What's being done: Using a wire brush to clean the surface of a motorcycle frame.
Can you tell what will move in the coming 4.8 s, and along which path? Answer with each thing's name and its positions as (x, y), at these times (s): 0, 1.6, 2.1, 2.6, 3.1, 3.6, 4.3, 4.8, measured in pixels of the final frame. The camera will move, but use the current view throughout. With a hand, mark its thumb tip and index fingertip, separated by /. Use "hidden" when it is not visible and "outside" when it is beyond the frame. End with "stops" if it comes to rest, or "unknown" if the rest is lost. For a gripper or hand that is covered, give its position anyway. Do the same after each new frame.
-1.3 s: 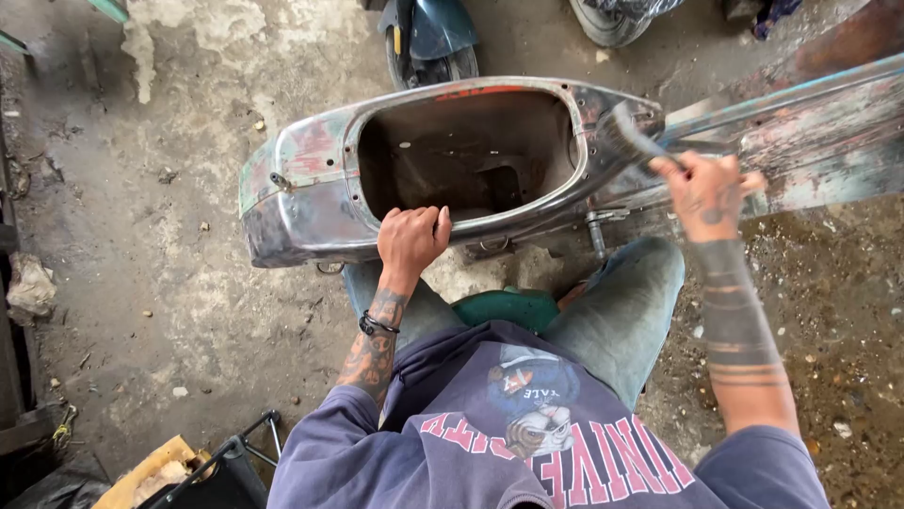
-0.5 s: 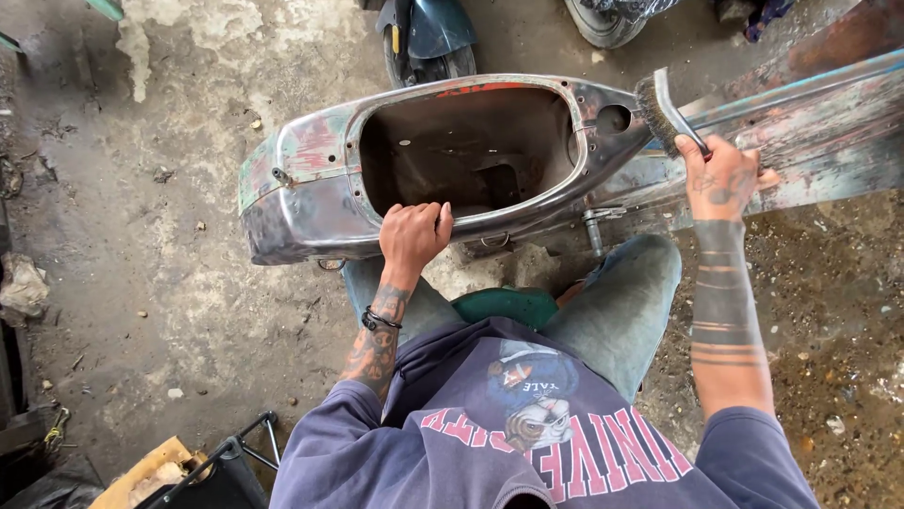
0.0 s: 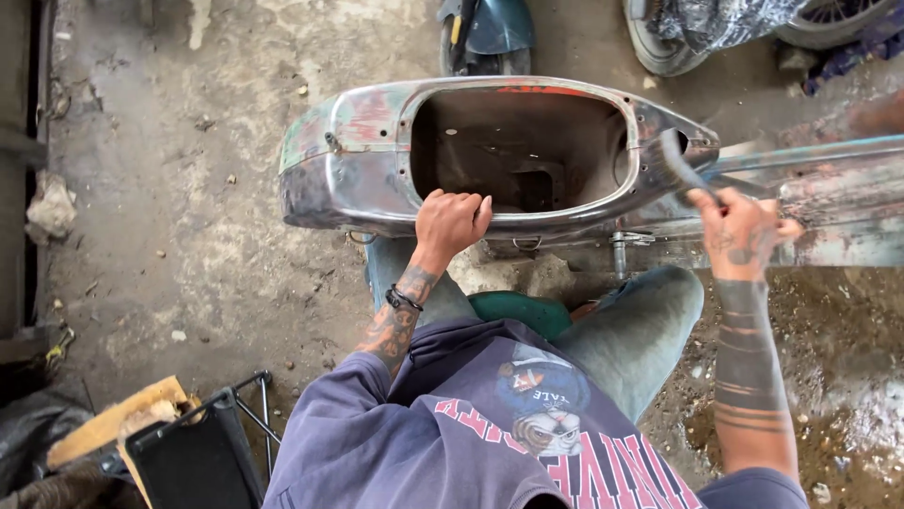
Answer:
wire brush with red handle: (692, 178) (679, 216) (684, 216) (691, 216) hidden hidden (705, 209) (660, 217)
left hand: (488, 196)/(470, 218) (479, 207)/(461, 224) (472, 203)/(457, 218) (476, 200)/(458, 217) (482, 198)/(464, 214) (481, 202)/(458, 219) (478, 212)/(458, 226) (479, 219)/(464, 225)
right hand: (687, 192)/(704, 206) (691, 237)/(708, 244) unknown

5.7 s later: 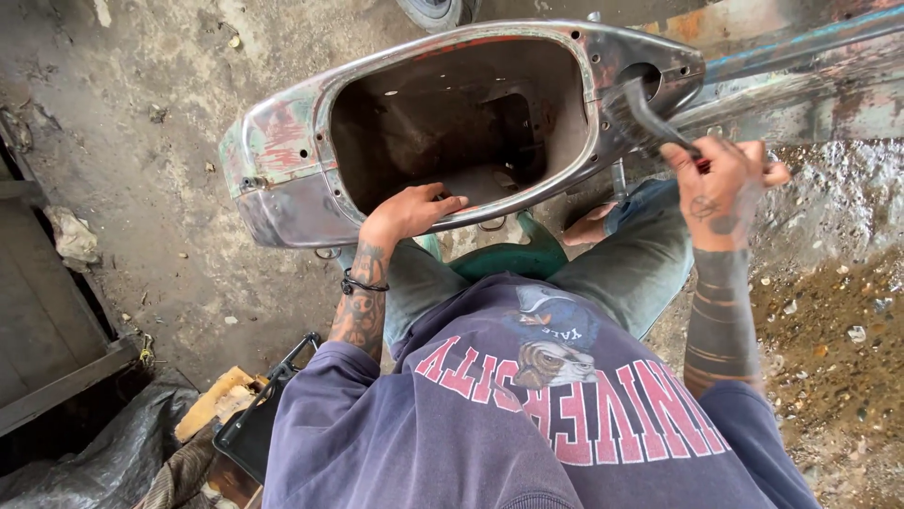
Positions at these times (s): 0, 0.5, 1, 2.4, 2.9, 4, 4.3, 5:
wire brush with red handle: (664, 131) (703, 113) (708, 112) (667, 140) (667, 129) (707, 89) (711, 82) (648, 113)
left hand: (463, 202)/(451, 202) (462, 198)/(443, 191) (460, 197)/(443, 192) (459, 189)/(443, 185) (458, 193)/(446, 188) (479, 188)/(455, 200) (478, 188)/(457, 194) (477, 187)/(458, 186)
right hand: (679, 159)/(692, 166) (698, 140)/(707, 161) (701, 148)/(715, 165) (673, 156)/(694, 178) (687, 157)/(704, 165) (694, 124)/(705, 136) (712, 109)/(720, 134) (685, 132)/(706, 135)

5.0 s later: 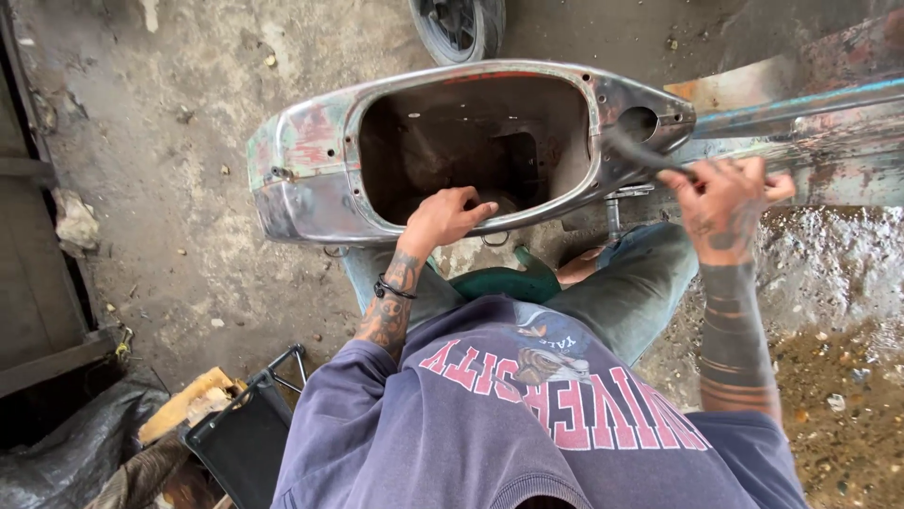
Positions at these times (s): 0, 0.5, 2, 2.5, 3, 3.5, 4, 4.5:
wire brush with red handle: (653, 160) (709, 129) hidden hidden hidden (699, 139) (680, 144) (710, 133)
right hand: (685, 180)/(703, 185) (708, 165)/(723, 180) unknown

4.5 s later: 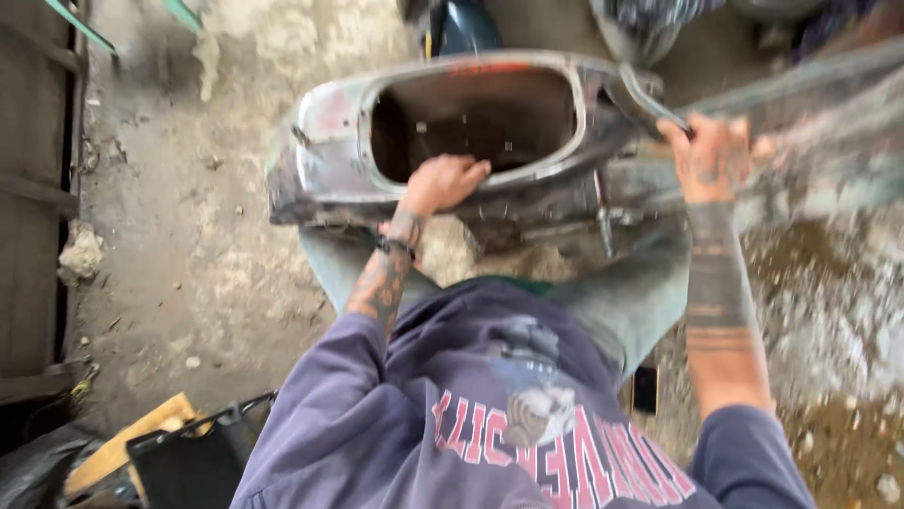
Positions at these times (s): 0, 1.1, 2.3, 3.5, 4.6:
wire brush with red handle: (655, 110) (636, 116) (668, 99) (682, 98) (647, 110)

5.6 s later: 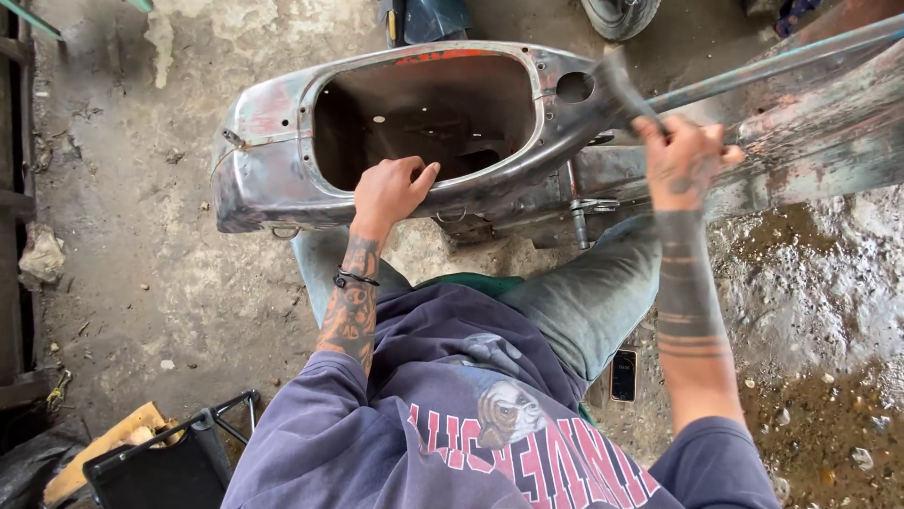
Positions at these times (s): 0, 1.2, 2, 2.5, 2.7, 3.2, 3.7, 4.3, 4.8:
wire brush with red handle: (636, 103) (623, 116) (640, 111) (567, 154) (617, 108) (620, 132) (556, 177) (538, 178) (543, 172)
right hand: (629, 130)/(645, 140) (621, 137)/(635, 155) (626, 139)/(634, 158) (586, 162)/(605, 167) (614, 133)/(627, 145) (611, 156)/(620, 171) (579, 179)/(589, 187) (554, 187)/(571, 197) (568, 170)/(592, 175)

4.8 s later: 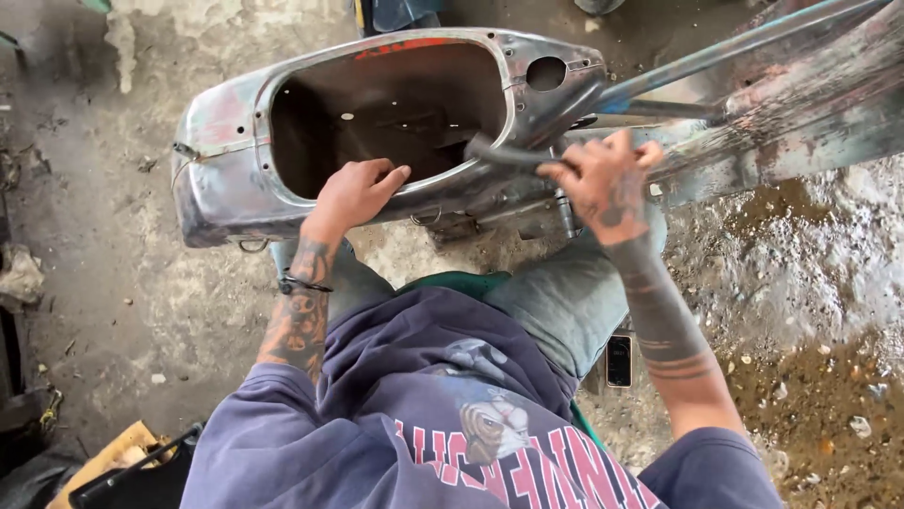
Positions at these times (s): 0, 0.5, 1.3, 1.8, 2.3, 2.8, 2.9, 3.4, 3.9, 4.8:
wire brush with red handle: (523, 158) (543, 127) (573, 63) (710, 29) (604, 144) (547, 106) (553, 94) (586, 20) (619, 39) (598, 22)
right hand: (549, 156)/(576, 159) (574, 130)/(597, 132) (601, 77)/(634, 85) (702, 58)/(728, 72) (594, 171)/(587, 159) (536, 174)/(561, 129) (542, 155)/(562, 111) (580, 89)/(597, 32) (607, 104)/(625, 58) (597, 93)/(609, 32)

